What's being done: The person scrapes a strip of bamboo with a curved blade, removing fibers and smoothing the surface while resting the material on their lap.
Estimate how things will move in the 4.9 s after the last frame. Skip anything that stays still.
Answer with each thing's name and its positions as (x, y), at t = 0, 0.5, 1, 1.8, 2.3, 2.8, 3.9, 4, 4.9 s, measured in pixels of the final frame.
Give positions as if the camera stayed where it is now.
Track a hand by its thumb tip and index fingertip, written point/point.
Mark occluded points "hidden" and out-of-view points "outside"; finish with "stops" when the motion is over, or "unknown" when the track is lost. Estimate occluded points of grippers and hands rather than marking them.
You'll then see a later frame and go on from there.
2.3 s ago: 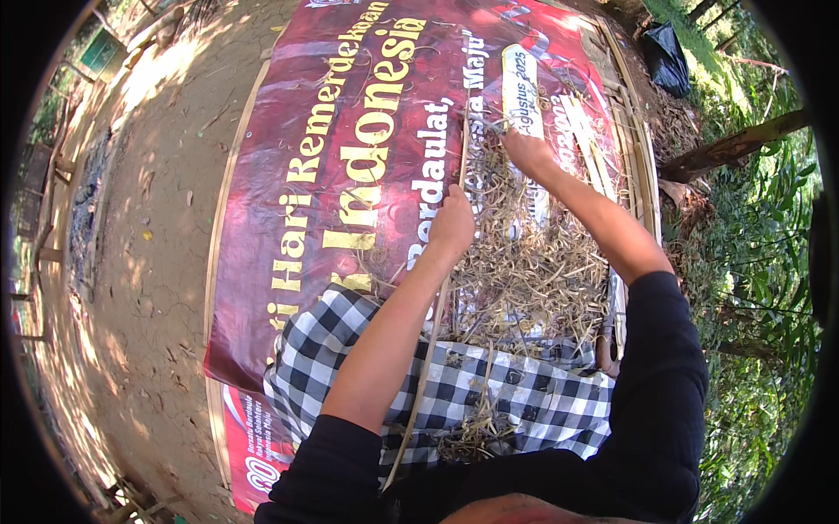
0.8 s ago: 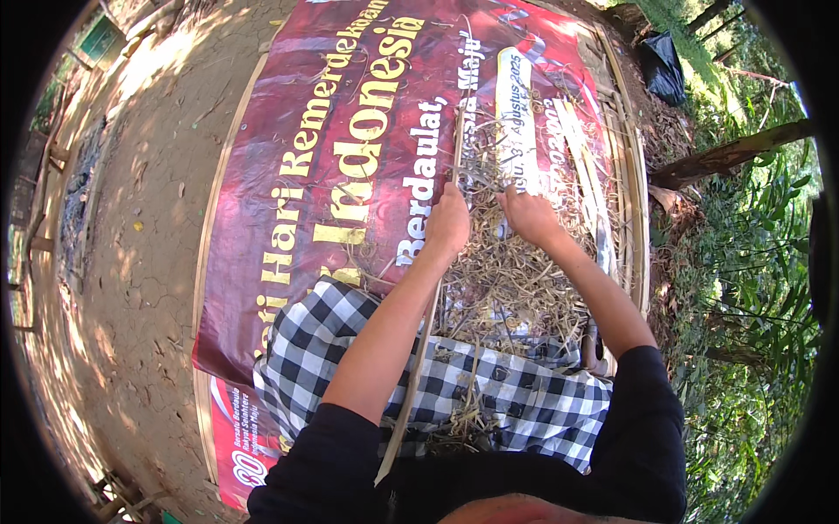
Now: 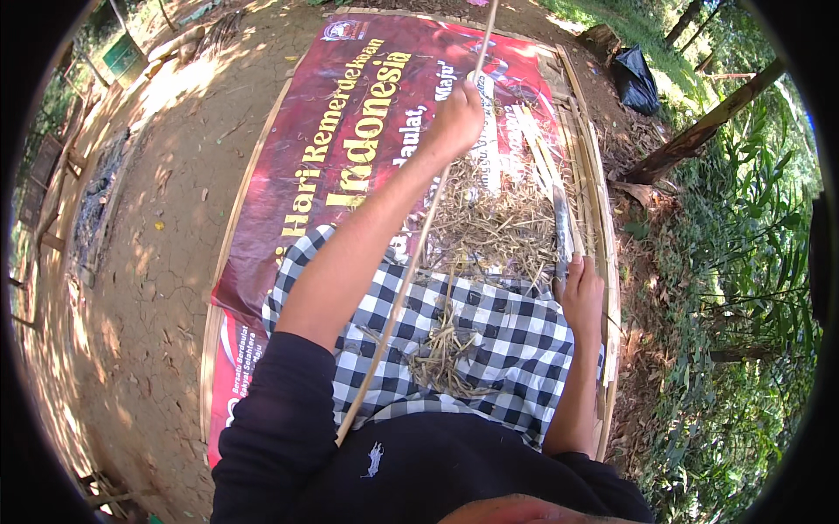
long bamboo strip: (430, 220) (457, 255) (443, 300) (438, 343) (432, 305) (437, 248) (475, 314) (477, 316) (481, 311)
curved knife with wooden handle: (551, 278) (517, 273) (510, 262) (525, 274) (524, 301) (609, 344) (549, 376) stops
left hand: (483, 84)/(483, 109) (443, 266)/(434, 291) (439, 325)/(424, 334) (435, 350)/(426, 363) (440, 318)/(420, 317) (486, 264)/(519, 259) (471, 308)/(489, 310) (471, 308)/(489, 310) (476, 303)/(480, 305)
right hand: (584, 261)/(580, 274) (525, 291)/(528, 297) (505, 282)/(521, 288) (533, 285)/(546, 292) (523, 314)/(516, 327) (603, 349)/(583, 335) (557, 419)/(566, 413) (554, 432)/(561, 428) (522, 446)/(543, 433)

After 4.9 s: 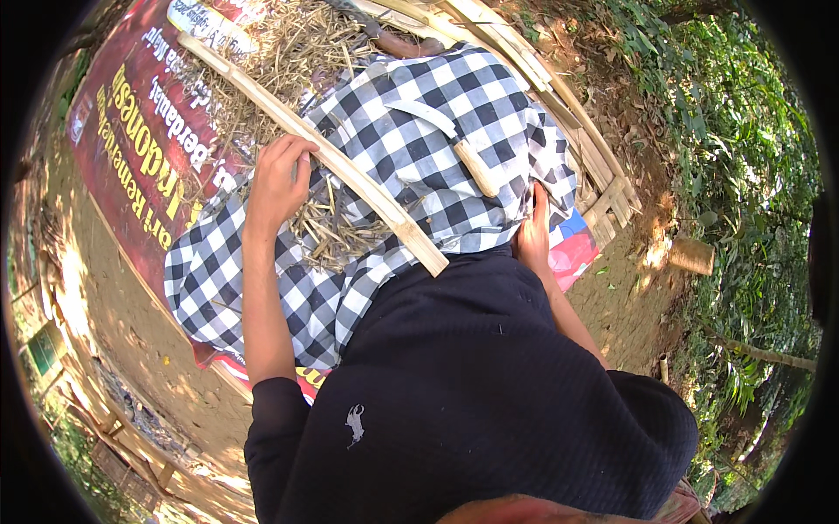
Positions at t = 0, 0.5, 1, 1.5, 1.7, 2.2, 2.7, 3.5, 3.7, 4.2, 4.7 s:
left hand: (306, 155)/(313, 150) (307, 155)/(315, 150) (504, 230)/(500, 217) (531, 185)/(524, 179) (538, 203)/(542, 188) (540, 169)/(543, 160) (543, 174)/(542, 168) (543, 174)/(540, 166) (542, 172)/(537, 164) (545, 176)/(542, 169) (534, 231)/(541, 223)
right hand: (523, 217)/(530, 190) (524, 207)/(527, 181) (530, 204)/(534, 175) (562, 194)/(558, 174) (559, 190)/(555, 174) (556, 183)/(563, 179) (550, 194)/(561, 194) (552, 196)/(563, 195) (552, 197)/(562, 196) (552, 197)/(560, 197) (533, 217)/(541, 196)

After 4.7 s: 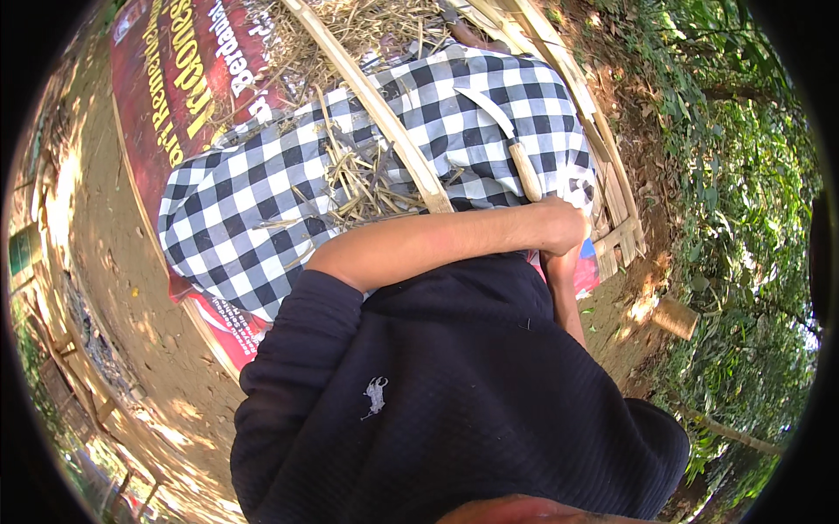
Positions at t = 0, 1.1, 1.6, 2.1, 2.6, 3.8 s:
long bamboo strip: (375, 107) (322, 58) (339, 54) (272, 110) stops
curved knife with wooden handle: (511, 136) hidden (549, 66) (392, 150) (373, 121) (331, 110)
left hand: (552, 243)/(559, 238) (438, 171)/(436, 167) (435, 148)/(438, 136) (304, 215)/(329, 196) (303, 222)/(327, 205) (322, 225)/(335, 219)
right hand: (548, 233)/(560, 216) (533, 128)/(550, 126) (528, 95)/(542, 74) (406, 152)/(416, 142) (386, 121)/(406, 119) (347, 116)/(387, 138)

